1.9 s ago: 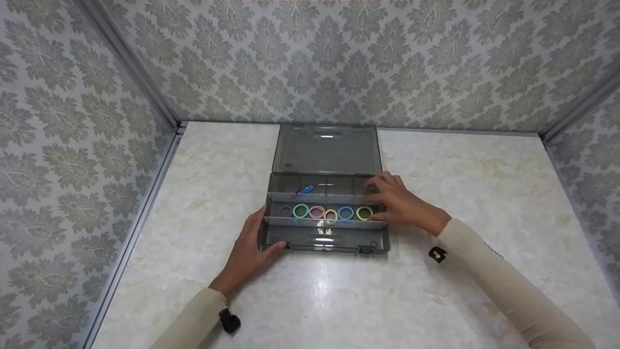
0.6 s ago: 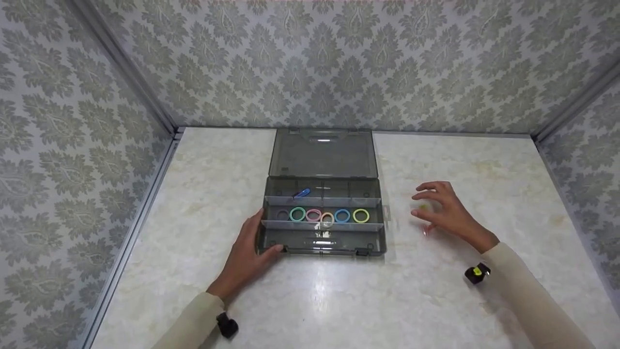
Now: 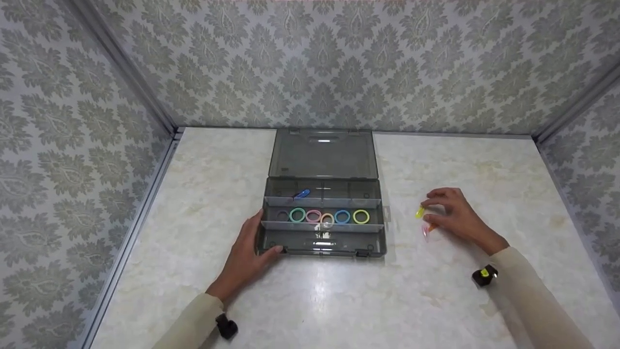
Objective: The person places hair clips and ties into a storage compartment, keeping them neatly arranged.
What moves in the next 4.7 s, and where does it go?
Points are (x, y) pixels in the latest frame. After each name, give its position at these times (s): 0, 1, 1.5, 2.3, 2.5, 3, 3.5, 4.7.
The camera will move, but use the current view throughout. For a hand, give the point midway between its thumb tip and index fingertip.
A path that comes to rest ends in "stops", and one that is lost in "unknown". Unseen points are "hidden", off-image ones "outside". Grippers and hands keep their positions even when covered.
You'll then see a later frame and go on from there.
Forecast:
yellow hair clip: (420, 211) (419, 207) (421, 195) (397, 184) (390, 183) (373, 186) (364, 191) (362, 198)
right hand: (416, 210) (418, 206) (419, 195) (396, 184) (390, 182) (372, 184) (362, 189) (377, 188)

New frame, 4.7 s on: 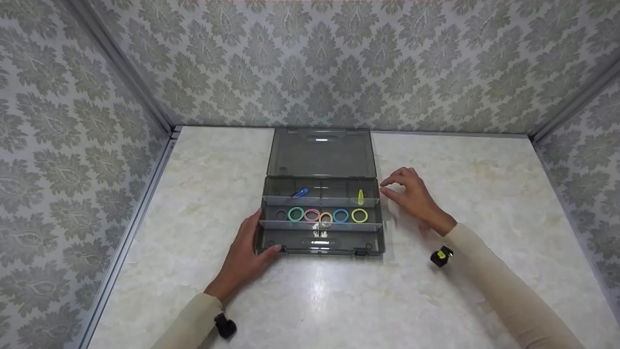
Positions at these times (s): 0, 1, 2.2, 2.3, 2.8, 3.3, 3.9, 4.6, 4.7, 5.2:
orange hair clip: (428, 226) (428, 226) (432, 224) (432, 223) (430, 222) (431, 211) (416, 197) (387, 186) (383, 185) (365, 188)
right hand: (375, 187) (423, 203) (430, 220) (429, 219) (430, 222) (433, 213) (417, 199) (387, 187) (382, 186) (364, 188)

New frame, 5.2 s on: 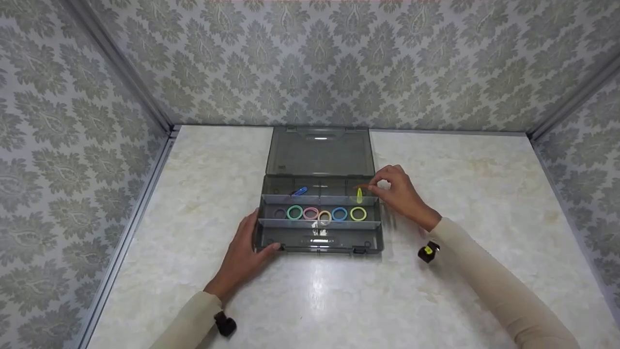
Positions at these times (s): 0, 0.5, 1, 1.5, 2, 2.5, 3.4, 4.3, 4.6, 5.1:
orange hair clip: (363, 186) (355, 187) (351, 189) (350, 193) stops
right hand: (363, 187) (354, 186) (350, 189) (348, 189) (351, 187) (369, 186) (399, 196) (418, 216) (419, 222) (416, 227)

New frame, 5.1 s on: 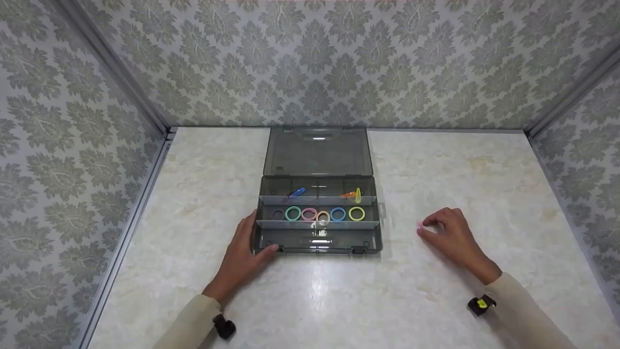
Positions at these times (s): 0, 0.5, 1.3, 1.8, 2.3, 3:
pink hair clip: (419, 228) (419, 223) (410, 198) (383, 183) (358, 181) (336, 185)
right hand: (415, 226) (414, 225) (406, 200) (380, 186) (354, 184) (333, 187)

